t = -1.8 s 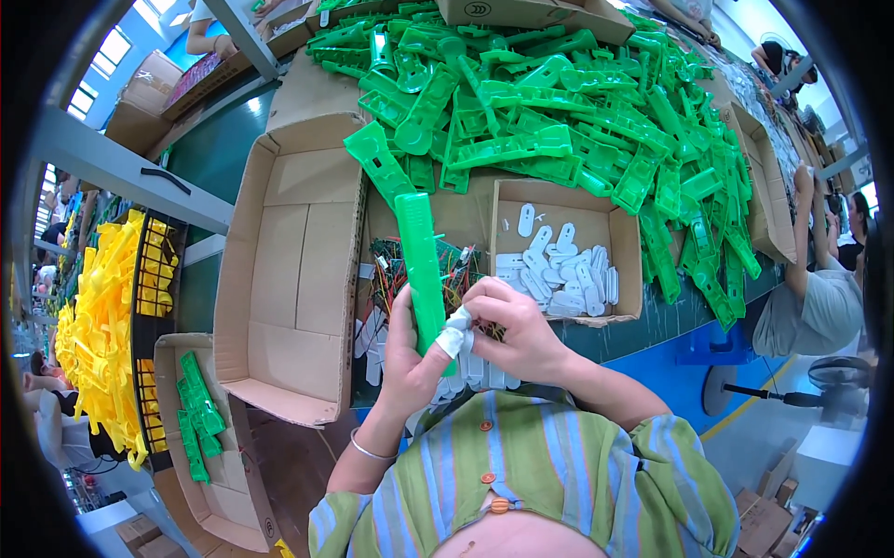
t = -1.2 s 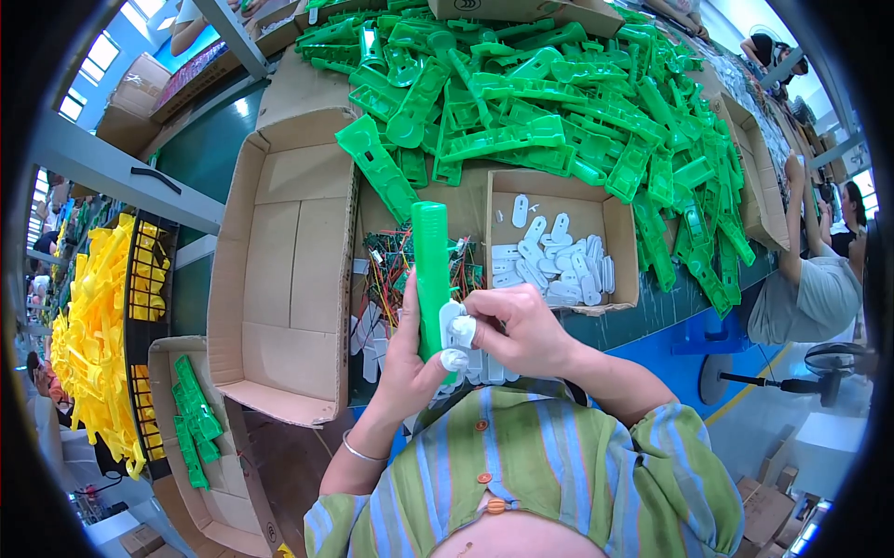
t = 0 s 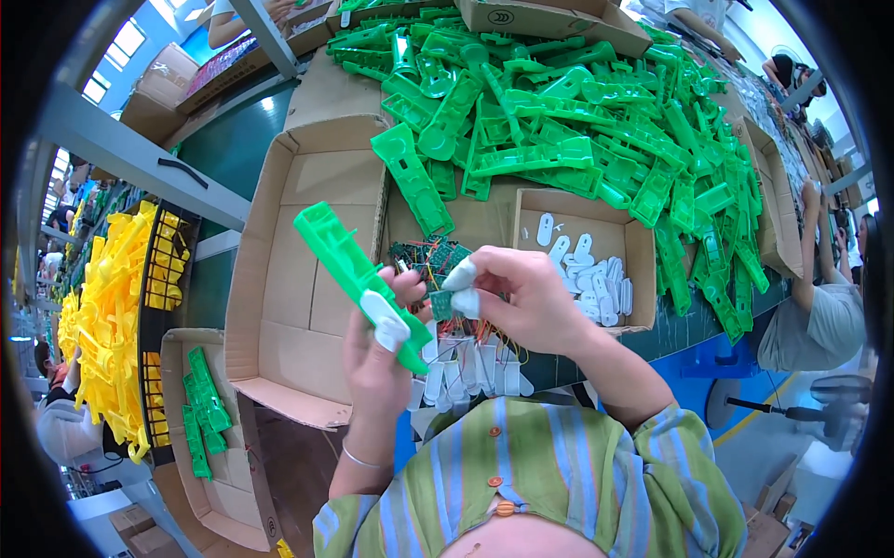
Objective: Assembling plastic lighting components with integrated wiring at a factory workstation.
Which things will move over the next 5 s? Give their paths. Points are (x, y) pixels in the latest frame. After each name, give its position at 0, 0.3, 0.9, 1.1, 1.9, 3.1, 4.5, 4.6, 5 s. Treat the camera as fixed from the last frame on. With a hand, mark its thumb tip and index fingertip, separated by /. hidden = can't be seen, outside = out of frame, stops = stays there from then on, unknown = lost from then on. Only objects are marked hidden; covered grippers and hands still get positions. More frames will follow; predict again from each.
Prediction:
green plastic housing: (360, 283) (391, 269) (400, 265) (400, 265) (434, 263) (306, 216) (375, 238) (376, 239) (420, 247)
white oval plastic switch cover: (381, 315) (380, 314) (387, 309) (389, 312) (413, 320) (282, 250) (343, 269) (345, 274) (403, 308)
small circuit board with wires and white light strip: (446, 303) (409, 329) (410, 321) (413, 324) (442, 314) (334, 259) (388, 281) (388, 284) (434, 313)
left hand: (392, 327)/(388, 277) (372, 323)/(400, 285) (372, 322)/(401, 288) (383, 328)/(413, 290) (440, 316)/(439, 289) (317, 248)/(329, 215) (368, 277)/(390, 237) (374, 282)/(391, 233) (446, 320)/(416, 252)
right hand: (463, 292)/(460, 281) (436, 320)/(427, 304) (442, 327)/(424, 303) (446, 338)/(431, 311) (457, 327)/(459, 285) (459, 314)/(445, 288) (452, 348)/(418, 308) (458, 379)/(424, 363) (543, 252)/(544, 225)

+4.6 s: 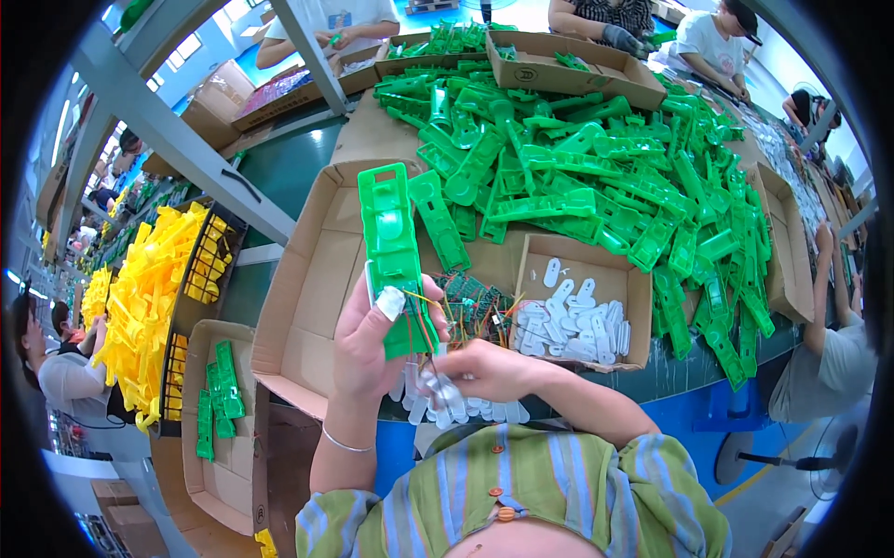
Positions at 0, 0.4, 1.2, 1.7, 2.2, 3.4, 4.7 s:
green plastic housing: (395, 259) (432, 272) (472, 311) (472, 328) (450, 341) (358, 198) (362, 215)
green plastic housing: (440, 220) (440, 220) (440, 220) (440, 220) (440, 220) (443, 222) (447, 307)
white oval plastic switch cover: (369, 283) (412, 320) (449, 365) (447, 376) (428, 373) hidden hidden
small circuit board with wires and white light strip: (404, 300) (437, 325) (469, 362) (464, 379) (443, 386) (360, 200) (367, 215)
left hand: (389, 291)/(409, 257) (446, 334)/(429, 277) (469, 378)/(447, 307) (469, 397)/(463, 331) (458, 402)/(463, 345) (363, 201)/(365, 199) (457, 357)/(471, 325)
right hand: (456, 393)/(428, 375) (531, 283)/(531, 260) (511, 307)/(505, 277) (520, 294)/(510, 260) (485, 317)/(470, 271) (453, 246)/(463, 214) (564, 263)/(554, 251)

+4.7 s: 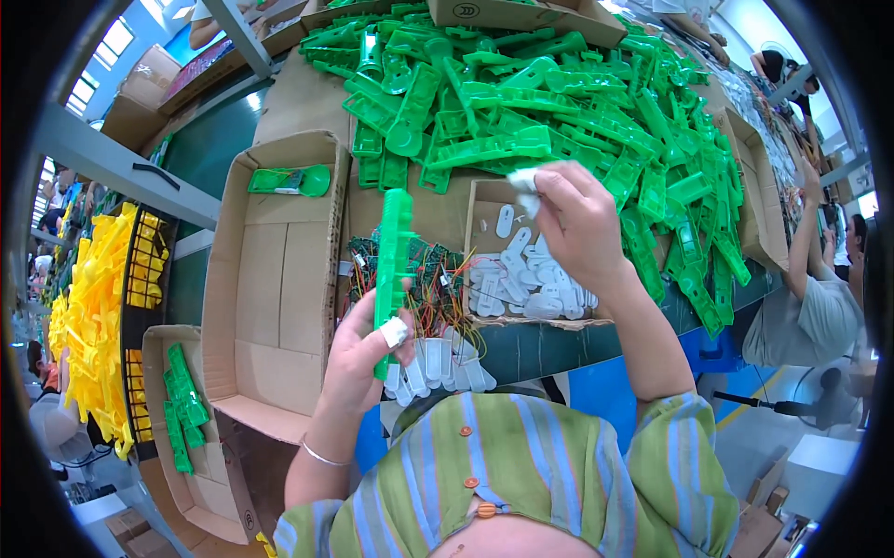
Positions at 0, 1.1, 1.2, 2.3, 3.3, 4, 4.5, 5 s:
green plastic housing: (391, 279) (399, 285) (397, 284) (311, 281) (349, 291) (376, 279) (382, 282) (388, 268)
white oval plastic switch cover: (528, 199) (438, 302) (434, 307) (335, 307) (389, 344) (362, 327) (374, 333) (382, 321)
small circuit board with wires and white light strip: hidden hidden hidden hidden (434, 311) (389, 350) (393, 342) (403, 331)
left hand: (408, 337)/(422, 295) (431, 332)/(388, 275) (428, 332)/(387, 276) (337, 322)/(318, 270) (389, 340)/(364, 279) (360, 340)/(385, 294) (370, 347)/(387, 301) (379, 326)/(401, 291)
right hand: (525, 215)/(513, 203) (454, 302)/(431, 288) (448, 310)/(428, 293) (479, 253)/(468, 240) (460, 309)/(463, 303) (418, 339)/(413, 322) (429, 367)/(421, 344) (440, 352)/(434, 333)

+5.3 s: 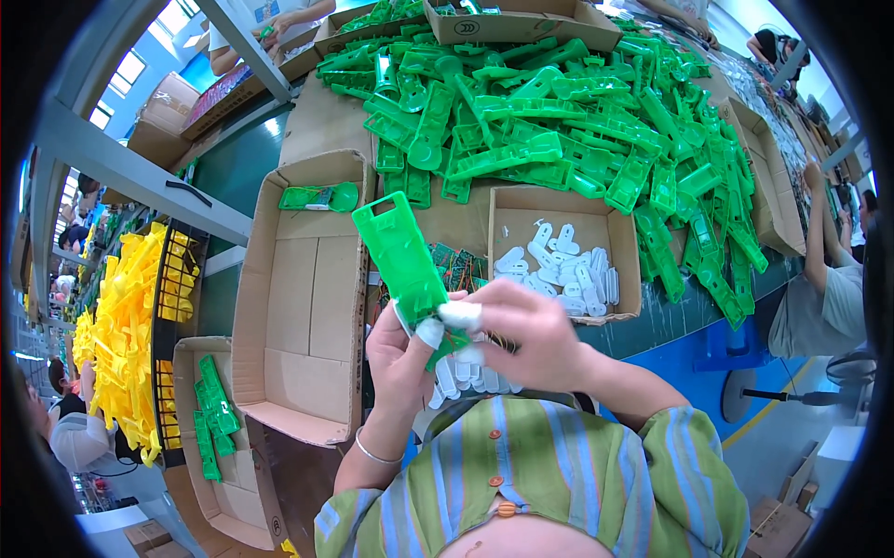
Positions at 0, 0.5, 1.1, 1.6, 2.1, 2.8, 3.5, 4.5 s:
green plastic housing: (407, 272) (421, 290) (416, 294) (384, 269) (401, 275) (409, 284) (452, 339) (312, 250)
white oval plastic switch cover: (400, 318) (410, 342) (408, 345) (391, 330) (414, 344) (416, 347) (425, 378) hidden
small circuit board with wires and white light strip: (429, 322) (439, 342) (435, 347) (410, 326) (433, 338) (433, 344) (445, 391) (315, 255)
left hand: (433, 328)/(435, 291) (441, 345)/(439, 310) (435, 344)/(433, 307) (428, 337)/(388, 273) (447, 342)/(431, 300) (446, 348)/(421, 299) (458, 407)/(443, 313) (319, 251)/(321, 242)
right hand: (474, 340)/(465, 314) (460, 352)/(462, 320) (460, 358)/(457, 315) (543, 274)/(524, 256) (458, 354)/(466, 320) (466, 341)/(464, 313) (463, 278)/(456, 249) (524, 166)/(510, 136)

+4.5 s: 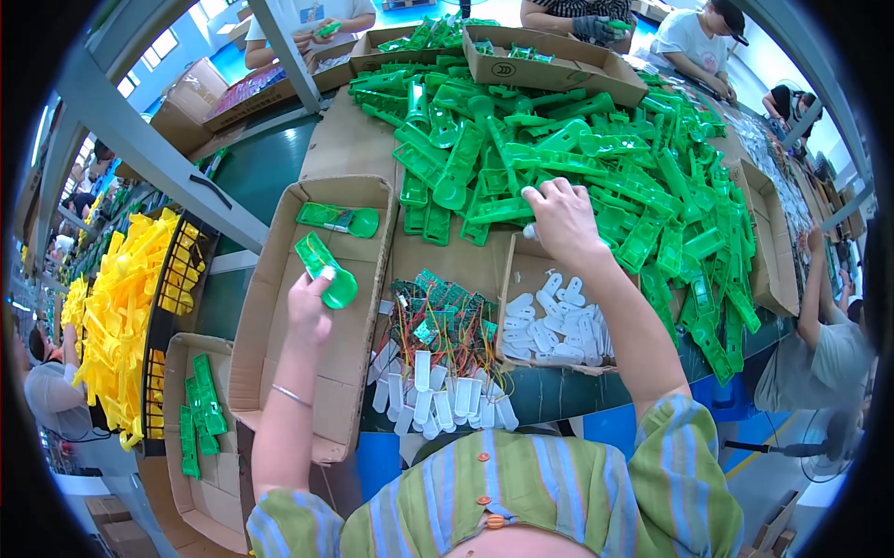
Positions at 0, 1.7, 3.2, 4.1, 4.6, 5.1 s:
green plastic housing: (520, 208) (423, 335) (358, 328) (423, 326) (431, 320) (440, 321)
white oval plastic switch cover: hidden (449, 364) (380, 365) (404, 361) (410, 360) (420, 362)
small circuit board with wires and white light strip: hidden hidden (456, 353) (433, 378) stops
left hand: (331, 272)/(333, 262) (461, 390)/(405, 315) (395, 371)/(384, 306) (398, 376)/(425, 336) (403, 371)/(428, 335) (422, 376)/(432, 338)
right hand: (539, 216)/(530, 186) (449, 365)/(456, 354) (470, 341)/(464, 329) (457, 354)/(449, 346) (458, 382)/(454, 366) (466, 400)/(464, 383)

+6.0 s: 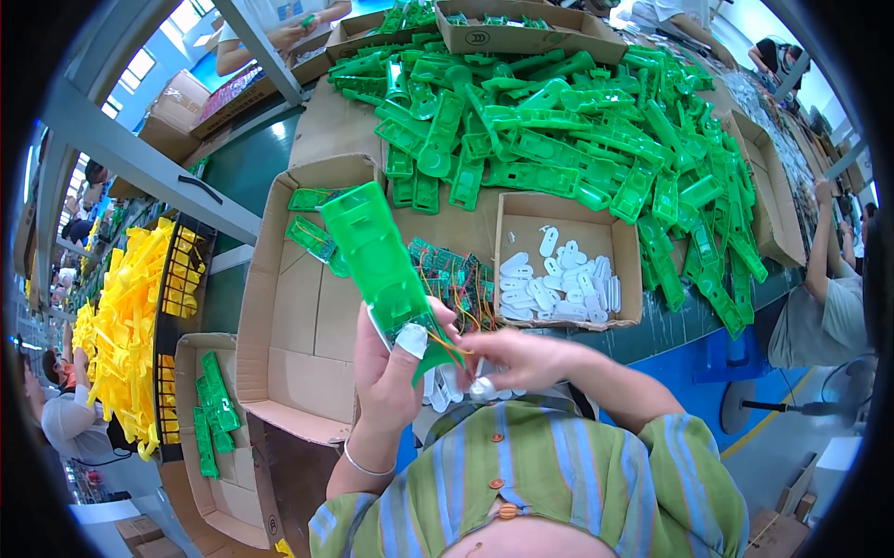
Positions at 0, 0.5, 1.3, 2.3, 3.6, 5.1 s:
green plastic housing: (387, 276) (383, 266) (410, 274) (422, 281) (490, 341) (322, 291)
green plastic housing: (532, 177) (532, 177) (532, 177) (532, 177) (532, 177) (505, 173)
white oval plastic switch cover: (377, 326) (383, 323) (404, 332) (427, 349) (457, 380) hidden
small circuit board with wires and white light strip: (408, 326) (398, 311) (428, 330) (446, 342) (480, 385) (327, 296)
left hand: (414, 334)/(415, 291) (398, 332)/(372, 270) (453, 341)/(437, 292) (458, 353)/(434, 309) (486, 409)/(493, 344) (336, 286)/(305, 250)
right hand: (478, 386)/(453, 356) (530, 294)/(510, 270) (557, 307)/(549, 297) (467, 350)/(469, 335) (497, 257)/(501, 247) (556, 204)/(555, 173)

